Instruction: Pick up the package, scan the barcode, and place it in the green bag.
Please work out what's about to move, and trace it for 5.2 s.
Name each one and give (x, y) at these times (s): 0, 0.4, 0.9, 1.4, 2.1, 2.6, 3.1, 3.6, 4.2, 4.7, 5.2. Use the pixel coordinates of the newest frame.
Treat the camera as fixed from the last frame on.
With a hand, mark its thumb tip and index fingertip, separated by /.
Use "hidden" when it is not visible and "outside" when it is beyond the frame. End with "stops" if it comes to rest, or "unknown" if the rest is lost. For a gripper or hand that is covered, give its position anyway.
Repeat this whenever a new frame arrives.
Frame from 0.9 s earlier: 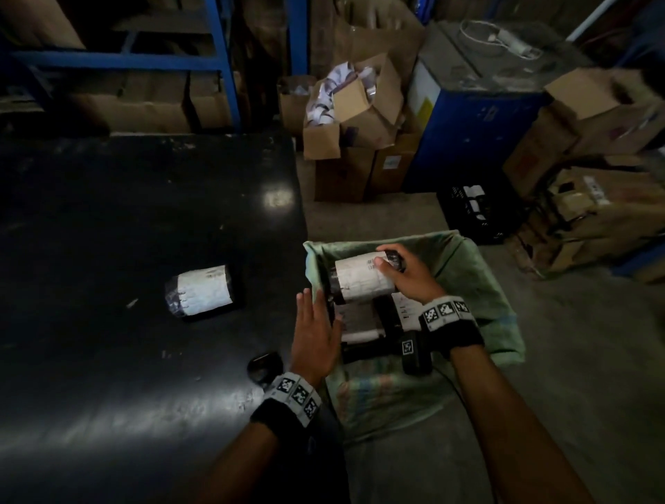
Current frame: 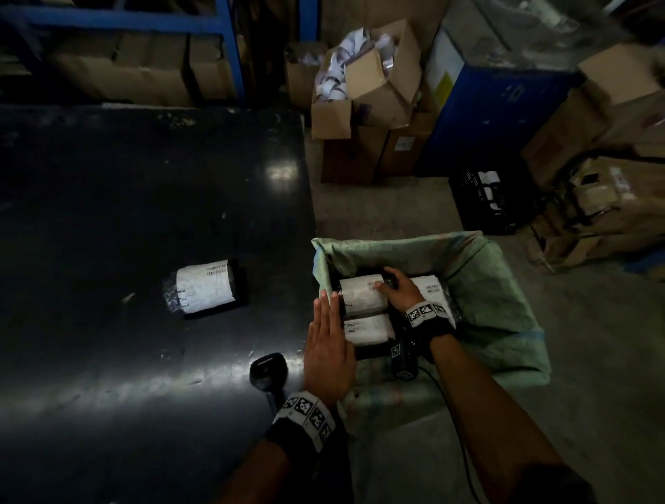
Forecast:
black wrapped package with white label: (203, 287) (203, 287) (203, 287) (203, 287) (204, 295) (203, 307) (205, 331) (208, 336) (205, 339) (165, 362) (158, 376)
black handheld barcode scanner: (269, 376) (269, 376) (269, 376) (272, 379) (275, 377) (274, 366) (256, 353) (258, 359) (257, 353) (272, 353) (271, 368)
left hand: (343, 340)/(332, 293) (312, 355)/(310, 328) (178, 362)/(166, 334) (171, 311)/(151, 296) (193, 298)/(172, 277) (192, 305)/(176, 285) (193, 327)/(173, 301) (199, 343)/(166, 320) (197, 345)/(161, 324) (155, 367)/(116, 351) (150, 374)/(111, 357)
right hand: (374, 283)/(383, 270) (362, 294)/(361, 279) (268, 409)/(274, 376) (259, 385)/(277, 355) (267, 378)/(277, 355) (270, 370)/(277, 345) (252, 381)/(261, 337) (262, 394)/(264, 349) (262, 392)/(265, 342) (270, 369)/(278, 339) (263, 375)/(276, 352)

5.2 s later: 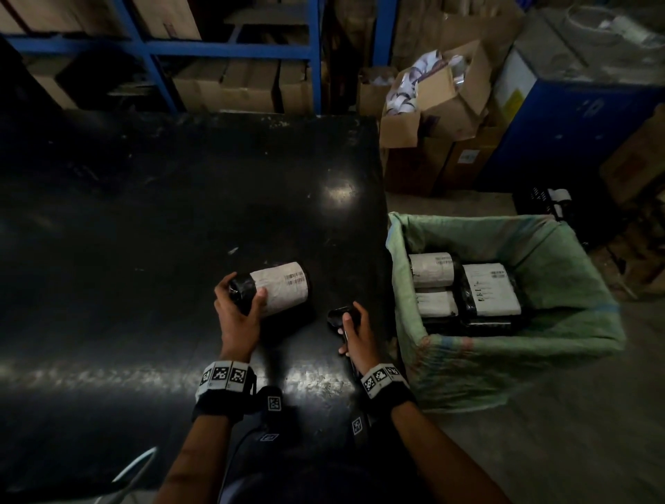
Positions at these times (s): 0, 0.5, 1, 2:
black wrapped package with white label: (272, 289) (308, 289) (380, 287) (497, 260)
left hand: (267, 287)/(239, 272) (292, 289)/(276, 268) (357, 283)/(345, 260) (417, 290)/(407, 250)
right hand: (343, 314)/(352, 301) (353, 292)/(362, 269) (402, 280)/(406, 258) (508, 251)/(511, 239)

